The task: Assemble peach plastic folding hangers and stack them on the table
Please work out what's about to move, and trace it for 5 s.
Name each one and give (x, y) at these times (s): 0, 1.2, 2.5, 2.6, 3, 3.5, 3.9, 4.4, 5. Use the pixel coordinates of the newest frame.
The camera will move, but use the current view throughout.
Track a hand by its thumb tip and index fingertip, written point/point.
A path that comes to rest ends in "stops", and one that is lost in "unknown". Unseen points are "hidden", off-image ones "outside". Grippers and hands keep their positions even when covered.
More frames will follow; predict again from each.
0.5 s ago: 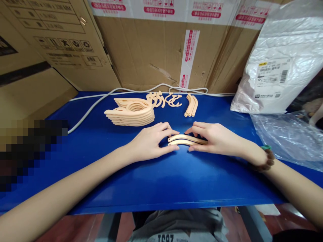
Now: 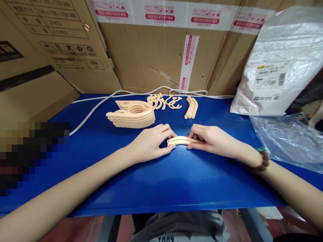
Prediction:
peach curved hanger arm: (186, 143) (188, 144) (188, 146) (188, 146) (188, 147) (192, 156) (174, 134) (163, 136) (166, 139)
peach hanger hook: (169, 102) (168, 101) (189, 122) (190, 122) (189, 122) (188, 122) (188, 122) stops
left hand: (174, 145)/(175, 140) (174, 145)/(170, 141) (175, 151)/(167, 149) (176, 152)/(168, 150) (178, 151)/(174, 146) (181, 150)/(177, 148) (172, 122)/(172, 123) (175, 136)/(167, 138) (175, 141)/(171, 139)
right hand: (188, 147)/(190, 141) (169, 94)/(168, 97) (186, 128)/(187, 124) (187, 127)/(186, 120) (187, 128)/(184, 114) (187, 128)/(185, 109) (186, 128)/(184, 112) (188, 126)/(186, 112) (188, 126)/(189, 113)

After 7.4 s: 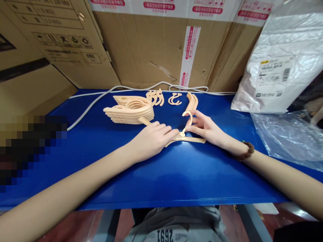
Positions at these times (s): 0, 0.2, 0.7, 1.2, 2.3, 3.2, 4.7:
peach curved hanger arm: (159, 133) (159, 132) (158, 133) (159, 134) (159, 135) (159, 133) (161, 143)
peach curved hanger arm: (185, 139) (185, 139) (185, 139) (185, 139) (185, 139) (187, 139) (195, 141)
peach hanger hook: (189, 120) (190, 120) (191, 119) (191, 120) (192, 120) (194, 120) (182, 117)
left hand: (173, 136)/(176, 133) (174, 135)/(176, 132) (172, 135)/(176, 132) (174, 137)/(176, 133) (172, 136)/(176, 133) (173, 136)/(174, 135) (180, 133)/(178, 133)
right hand: (186, 128)/(184, 116) (187, 127)/(184, 115) (187, 127)/(184, 111) (187, 128)/(183, 112) (188, 127)/(185, 111) (188, 128)/(186, 113) (186, 141)/(186, 142)

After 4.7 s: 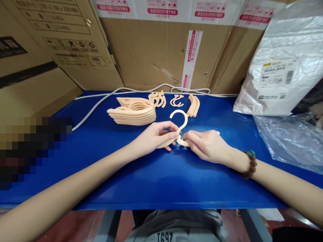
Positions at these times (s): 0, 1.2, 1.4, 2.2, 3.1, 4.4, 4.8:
left hand: (182, 135)/(179, 135) (180, 134)/(186, 132) (180, 135)/(186, 133) (182, 138)/(184, 139) (181, 138)/(180, 141) (181, 137)/(180, 139) (180, 136)/(182, 137)

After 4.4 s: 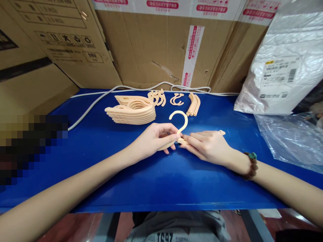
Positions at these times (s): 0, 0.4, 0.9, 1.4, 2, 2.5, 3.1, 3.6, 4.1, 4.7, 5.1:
peach curved hanger arm: (161, 147) (160, 147) (161, 145) (152, 141) (151, 138) (151, 138) (152, 139) (172, 149) (179, 152) (183, 146) (187, 144)
peach curved hanger arm: (201, 141) (201, 142) (202, 143) (200, 139) (196, 130) (195, 123) (193, 121) (194, 122) (191, 124) (187, 127) (188, 127)
peach hanger hook: (183, 120) (185, 120) (184, 119) (190, 119) (187, 121) (187, 120) (188, 121) (189, 121) (186, 126) (185, 131) (186, 131)
left hand: (182, 136)/(181, 139) (181, 136)/(183, 137) (179, 134)/(183, 131) (177, 138)/(183, 129) (179, 142)/(180, 133) (179, 140)/(179, 132) (180, 143)/(180, 135) (182, 154)/(186, 146) (182, 154)/(184, 149) (181, 148)/(179, 145) (177, 144)/(181, 142)
right hand: (183, 146)/(186, 141) (183, 146)/(185, 145) (183, 143)/(187, 148) (182, 143)/(185, 144) (194, 125)/(197, 124) (190, 133)/(188, 129) (190, 132)/(187, 129) (191, 130)/(193, 130) (193, 132)/(191, 132) (192, 132)/(188, 130) (195, 132)/(188, 126)

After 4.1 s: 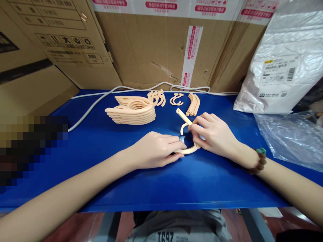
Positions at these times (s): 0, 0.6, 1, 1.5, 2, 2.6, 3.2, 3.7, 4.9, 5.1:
peach curved hanger arm: (179, 151) (183, 145) (187, 144) (188, 144) (186, 144) (186, 144) (186, 143) (186, 143) (192, 142) (195, 142)
peach curved hanger arm: (190, 124) (187, 126) (188, 126) (188, 126) (192, 127) (191, 127) (191, 127) (192, 127) (201, 121) (203, 120)
peach hanger hook: (186, 126) (185, 130) (186, 130) (187, 131) (188, 131) (187, 131) (187, 131) (188, 130) (195, 126) (197, 126)
small peach hanger end extension: (150, 97) (150, 97) (150, 97) (150, 97) (150, 97) (152, 98) (152, 97) (150, 97) (168, 127) (173, 136)
left hand: (182, 154)/(184, 149) (181, 147)/(179, 145) (176, 144)/(181, 142) (174, 120)/(181, 119) (156, 94)/(150, 92) (153, 97)/(150, 97) (156, 96)/(151, 95) (154, 97)/(152, 95) (169, 131)/(176, 127) (172, 135)/(176, 133)
right hand: (193, 132)/(191, 132) (192, 131)/(188, 130) (194, 132)/(187, 126) (192, 133)/(187, 129) (185, 145)/(185, 141) (184, 146)/(185, 142) (184, 145)/(185, 142) (184, 145)/(186, 142) (191, 145)/(192, 143) (191, 144)/(191, 141)

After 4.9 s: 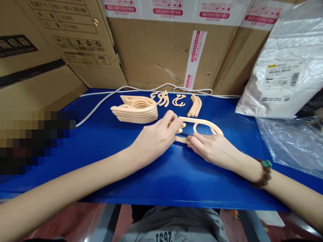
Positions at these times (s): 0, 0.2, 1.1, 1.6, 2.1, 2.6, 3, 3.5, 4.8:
small peach hanger end extension: (169, 126) (173, 134) (168, 130) (166, 130) (169, 139) (168, 141) (169, 137) (167, 134) (172, 134)
left hand: (169, 131)/(177, 127) (173, 134)/(177, 133) (175, 130)/(178, 131) (175, 133)/(174, 136) (177, 136)/(177, 138) (178, 137)/(181, 133) (176, 129)/(178, 127) (174, 136)/(166, 136) (177, 135)/(173, 139)

